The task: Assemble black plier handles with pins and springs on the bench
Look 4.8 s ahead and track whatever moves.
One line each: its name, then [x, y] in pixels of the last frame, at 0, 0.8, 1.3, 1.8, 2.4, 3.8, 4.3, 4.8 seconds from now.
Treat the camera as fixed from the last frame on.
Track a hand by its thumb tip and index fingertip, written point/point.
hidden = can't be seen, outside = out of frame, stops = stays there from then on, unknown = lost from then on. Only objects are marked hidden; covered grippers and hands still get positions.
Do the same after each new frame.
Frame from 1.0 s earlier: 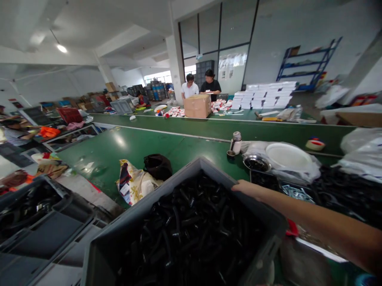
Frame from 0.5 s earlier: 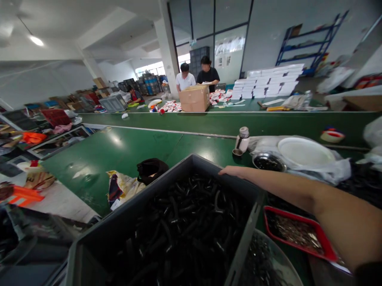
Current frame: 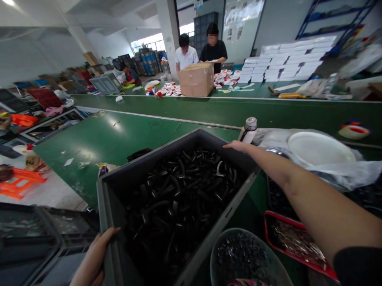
gray plastic crate of black handles: [178, 203] [194, 199] [201, 217] [211, 202] [207, 196] [180, 171] [181, 179] [196, 167]
left hand: [122, 228]/[121, 229] [164, 271]/[158, 273] outside [166, 276]/[150, 253] [166, 254]/[161, 250] [172, 233]/[165, 235] unknown
right hand: [225, 148]/[230, 151] [171, 159]/[170, 156] [177, 159]/[176, 157] [202, 144]/[199, 139] [225, 143]/[221, 121] [257, 150]/[259, 149] [253, 152]/[253, 151] [268, 185]/[267, 174]

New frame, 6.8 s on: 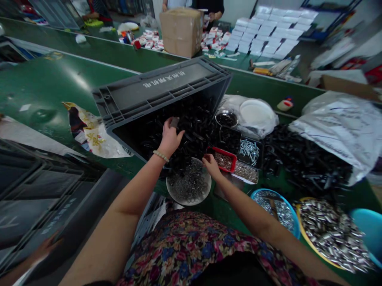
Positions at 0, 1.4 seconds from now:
left hand: [182, 133]/[179, 121] [62, 140]/[62, 138]

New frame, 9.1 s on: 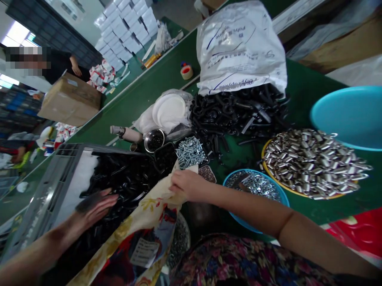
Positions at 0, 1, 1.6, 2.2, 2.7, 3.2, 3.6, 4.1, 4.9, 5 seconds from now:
cream printed sack of metal pins: [143, 234] [175, 204] [176, 205] [176, 200] [175, 199] [175, 201] [172, 198] [170, 198] [158, 217] [157, 219]
left hand: [123, 209]/[128, 183] [182, 171]/[178, 170] [180, 170]/[183, 166] [170, 168]/[173, 168] [161, 171]/[163, 172] [160, 167]/[162, 169] [177, 178]/[175, 168] [172, 201]/[176, 198] [125, 224]/[136, 220] [123, 227]/[134, 223]
right hand: [169, 190]/[173, 191] [185, 153]/[184, 146] [193, 144]/[191, 138] [198, 158]/[197, 153] [191, 168]/[198, 174] [195, 172]/[196, 168] [193, 173]/[184, 171] [184, 155]/[182, 155] [192, 176]/[189, 171] [192, 173]/[190, 165]

